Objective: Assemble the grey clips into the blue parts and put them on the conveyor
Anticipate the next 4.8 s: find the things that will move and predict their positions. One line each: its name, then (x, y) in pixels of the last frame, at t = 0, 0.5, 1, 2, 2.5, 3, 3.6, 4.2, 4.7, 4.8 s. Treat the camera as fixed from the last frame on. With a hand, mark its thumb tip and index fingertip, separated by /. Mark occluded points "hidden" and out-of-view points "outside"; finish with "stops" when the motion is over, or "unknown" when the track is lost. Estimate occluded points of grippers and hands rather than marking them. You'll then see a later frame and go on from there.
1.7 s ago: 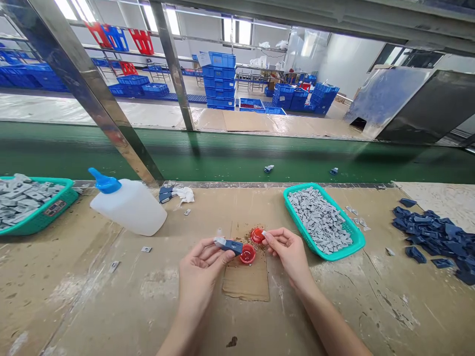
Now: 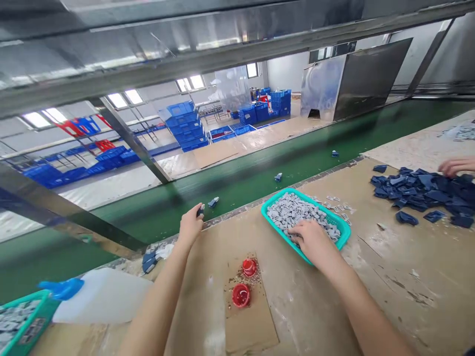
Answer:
blue part with grey tip: (200, 211) (180, 215) (180, 215) (180, 215) (180, 215) hidden hidden hidden hidden hidden
blue part with grey tip: (214, 202) (208, 203) (191, 263) (194, 293) (206, 296) (210, 297) (223, 301) (217, 214) (201, 212) (201, 212)
blue part with grey tip: (278, 177) (278, 177) (278, 177) (278, 177) (278, 177) (278, 177) (278, 177) (278, 177) (191, 212) (188, 214)
small grey clip: hidden hidden (276, 238) (249, 266) (248, 270) (246, 277) (246, 299) hidden hidden hidden
left hand: (200, 216)/(201, 204) (208, 205)/(209, 203) (201, 261)/(200, 251) (219, 283)/(213, 273) (230, 287)/(223, 277) (234, 290)/(226, 280) (247, 304)/(243, 289) (224, 217)/(217, 211) (196, 212)/(191, 205) (192, 216)/(189, 208)
right hand: (295, 236)/(287, 233) (294, 235)/(293, 239) (278, 243)/(284, 247) (247, 269)/(254, 269) (246, 272)/(253, 271) (245, 279)/(252, 279) (242, 302)/(252, 286) (300, 237)/(292, 236) (294, 231)/(292, 234) (289, 231)/(285, 228)

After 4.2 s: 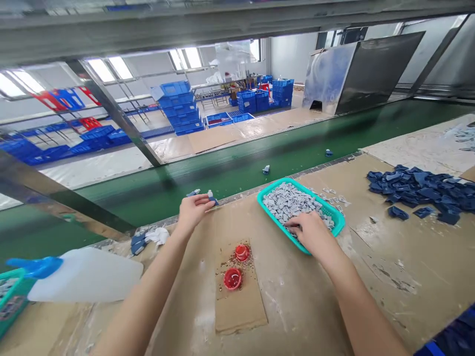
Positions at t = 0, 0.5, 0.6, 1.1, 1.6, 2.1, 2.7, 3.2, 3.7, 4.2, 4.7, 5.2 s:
blue part with grey tip: (212, 199) (195, 195) (195, 195) (195, 195) (195, 195) (195, 195) (195, 195) (195, 195) hidden hidden hidden hidden
blue part with grey tip: (194, 193) (185, 196) (181, 198) (185, 253) (169, 288) (188, 297) (208, 296) (215, 201) (189, 210) (149, 224) stops
blue part with grey tip: (266, 170) (266, 170) (266, 170) (266, 170) (266, 170) (266, 170) (266, 170) (266, 170) (266, 170) (202, 206) (197, 269) (206, 272)
small grey clip: hidden hidden hidden (248, 248) (242, 253) (229, 282) (235, 289) hidden hidden hidden hidden hidden
left hand: (218, 202)/(212, 196) (189, 197)/(185, 190) (185, 200)/(182, 193) (199, 256)/(194, 242) (201, 281)/(189, 275) (227, 291)/(213, 286) (238, 297)/(224, 297) (213, 206)/(215, 193) (199, 192)/(199, 184) (204, 207)/(203, 201) (208, 268)/(201, 262) (218, 272)/(210, 268)
right hand: (295, 226)/(287, 225) (289, 220)/(287, 223) (286, 220)/(281, 216) (248, 249)/(252, 251) (241, 252)/(248, 255) (228, 278)/(236, 282) (228, 292)/(238, 284) (295, 223)/(292, 222) (292, 226)/(291, 225) (296, 213)/(294, 211) (245, 248)/(250, 253) (240, 250)/(247, 255)

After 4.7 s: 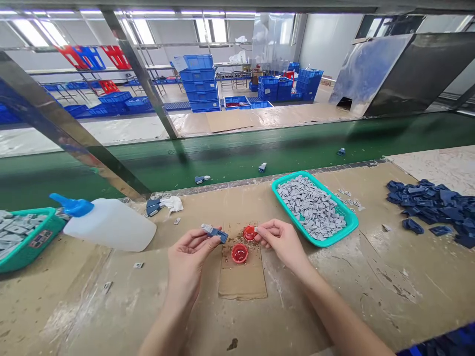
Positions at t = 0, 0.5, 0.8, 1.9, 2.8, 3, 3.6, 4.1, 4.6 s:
blue part with grey tip: (215, 233) (221, 238) (230, 243) (227, 179) (219, 176) stops
blue part with grey tip: (262, 167) (262, 167) (262, 167) (262, 167) (208, 175) (213, 202) (222, 242) (238, 246) (240, 252)
small grey clip: (256, 229) (252, 231) (245, 240) hidden hidden hidden hidden hidden hidden
small grey clip: hidden hidden hidden hidden hidden (257, 223) (253, 229) (242, 246) (246, 252)
left hand: (219, 237)/(212, 231) (229, 243)/(220, 238) (238, 248)/(228, 243) (229, 187)/(227, 162) (215, 177)/(214, 174) (217, 202)/(214, 194) (225, 245)/(214, 235) (241, 255)/(230, 246) (249, 258)/(240, 249)
right hand: (256, 227)/(258, 233) (251, 227)/(255, 233) (247, 235)/(250, 244) (304, 210)/(300, 208) (286, 206)/(283, 204) (259, 222)/(258, 224) (254, 229)/(258, 232) (243, 244)/(247, 248) (248, 246)/(253, 242)

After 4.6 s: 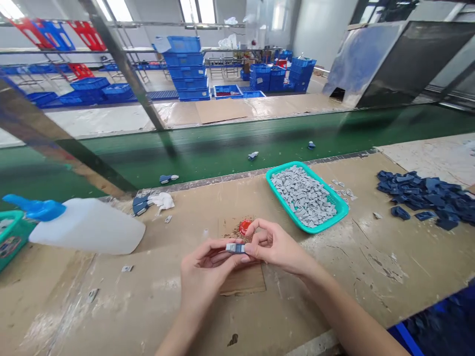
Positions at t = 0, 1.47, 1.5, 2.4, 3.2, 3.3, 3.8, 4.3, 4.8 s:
blue part with grey tip: (235, 247) (144, 179) stops
blue part with grey tip: (253, 155) (235, 175) (231, 180) (215, 246) (218, 250) (220, 250) (242, 240) (213, 168) (198, 169)
blue part with grey tip: (311, 145) (311, 145) (311, 145) (311, 145) (311, 145) (311, 145) (311, 145) (311, 145) (225, 147)
small grey clip: hidden (288, 202) (283, 204) (249, 228) (244, 241) (241, 244) (245, 248) hidden hidden
left hand: (247, 254)/(237, 246) (236, 183)/(235, 171) (233, 190)/(231, 177) (230, 248)/(218, 240) (235, 249)/(225, 242) (237, 250)/(228, 243) (249, 253)/(242, 233) (210, 175)/(214, 166) (224, 159)/(220, 155)
right hand: (245, 242)/(250, 237) (295, 202)/(283, 206) (290, 205)/(278, 209) (248, 227)/(253, 231) (244, 241)/(249, 244) (241, 244)/(247, 247) (255, 237)/(255, 230) (297, 208)/(290, 205) (294, 202)/(290, 207)

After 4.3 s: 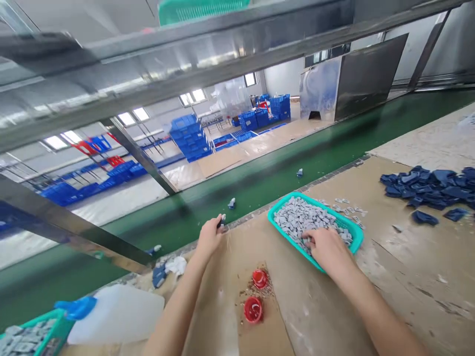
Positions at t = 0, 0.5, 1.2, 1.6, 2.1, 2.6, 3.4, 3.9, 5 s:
blue part with grey tip: (221, 221) (206, 229) (162, 252) stops
blue part with grey tip: (232, 203) (224, 206) (197, 302) (187, 321) (209, 316) (235, 308) (230, 212) (160, 260) (160, 260)
blue part with grey tip: (300, 172) (300, 172) (300, 172) (300, 172) (300, 172) (300, 172) (300, 172) (246, 200) (225, 318)
small grey clip: hidden hidden (268, 271) (260, 280) (260, 283) (262, 300) hidden hidden hidden
left hand: (220, 228)/(222, 216) (231, 207)/(226, 203) (223, 274)/(226, 266) (227, 287)/(232, 278) (249, 296)/(243, 287) (263, 307)/(256, 290) (223, 217)/(227, 207) (242, 205)/(246, 199) (244, 316)/(234, 312)
right hand: (311, 242)/(303, 239) (304, 237)/(303, 243) (265, 276)/(262, 265) (257, 280)/(263, 281) (260, 285)/(265, 288) (257, 303)/(267, 290) (306, 243)/(298, 243) (309, 229)/(302, 227) (262, 275)/(269, 277)

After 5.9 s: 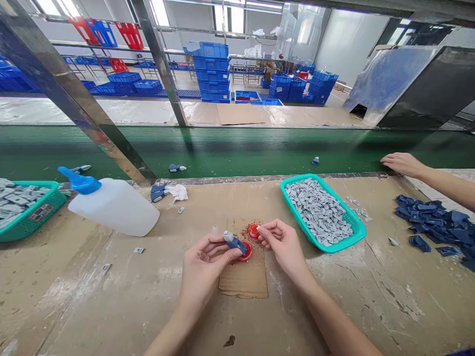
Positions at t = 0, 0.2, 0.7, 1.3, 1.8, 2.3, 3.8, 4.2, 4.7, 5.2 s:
blue part with grey tip: (235, 243) (232, 243) (234, 244) (266, 223) (256, 161) (193, 162) stops
blue part with grey tip: (316, 160) (316, 160) (316, 160) (316, 160) (316, 160) (302, 144) (251, 235) (255, 237) (266, 167) hidden
small grey clip: (259, 228) (260, 228) (246, 248) hidden hidden hidden hidden hidden hidden hidden
left hand: (241, 249)/(231, 242) (241, 250)/(230, 242) (245, 254)/(235, 246) (247, 241)/(243, 221) (232, 171)/(236, 162) (278, 155)/(273, 151) (254, 244)/(244, 235) (260, 254)/(254, 236) (227, 183)/(231, 171) (253, 163)/(254, 153)
right hand: (259, 227)/(261, 232) (261, 227)/(264, 232) (245, 247)/(251, 251) (290, 219)/(286, 216) (309, 219)/(306, 219) (307, 206)/(307, 205) (260, 237)/(260, 242) (258, 247)/(259, 242) (310, 219)/(308, 211) (305, 218)/(304, 218)

